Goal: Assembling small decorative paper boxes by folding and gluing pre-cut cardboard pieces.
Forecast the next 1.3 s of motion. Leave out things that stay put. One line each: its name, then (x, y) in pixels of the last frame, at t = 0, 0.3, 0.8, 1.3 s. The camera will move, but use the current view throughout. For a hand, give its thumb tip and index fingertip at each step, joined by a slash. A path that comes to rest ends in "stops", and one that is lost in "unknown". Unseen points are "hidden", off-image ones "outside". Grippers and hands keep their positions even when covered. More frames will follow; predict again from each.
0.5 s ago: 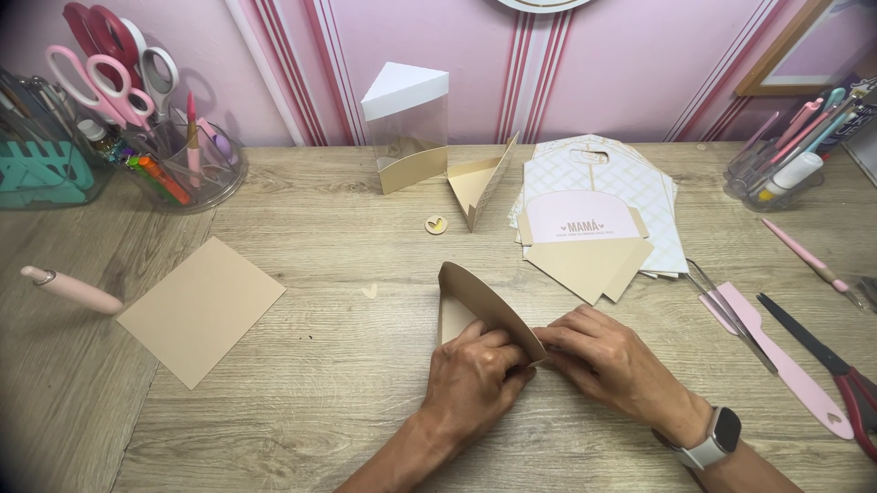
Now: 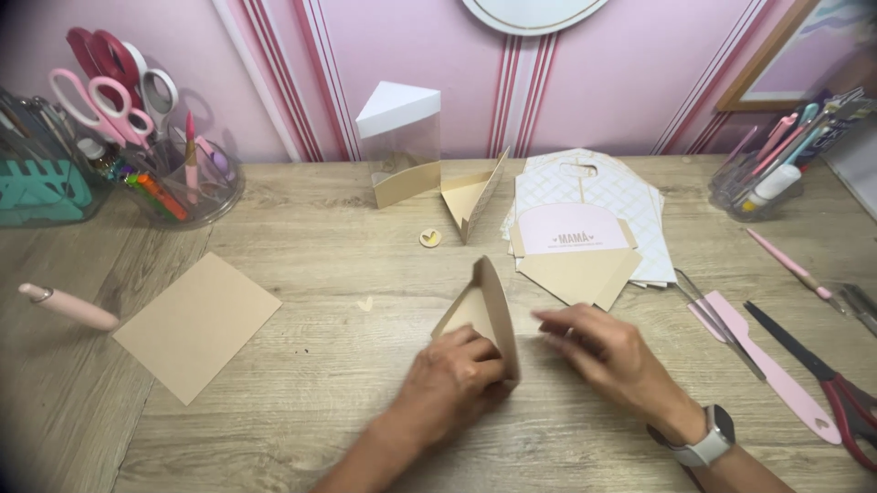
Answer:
triangular kraft cardboard box base: (482, 318) (470, 321) (469, 325) (482, 339)
left hand: (506, 384)/(503, 375) (439, 374)/(441, 301) (448, 389)/(402, 292) (429, 398)/(417, 293)
right hand: (549, 346)/(534, 314) (554, 321)/(552, 261) (527, 318)/(513, 275) (632, 218)/(633, 201)

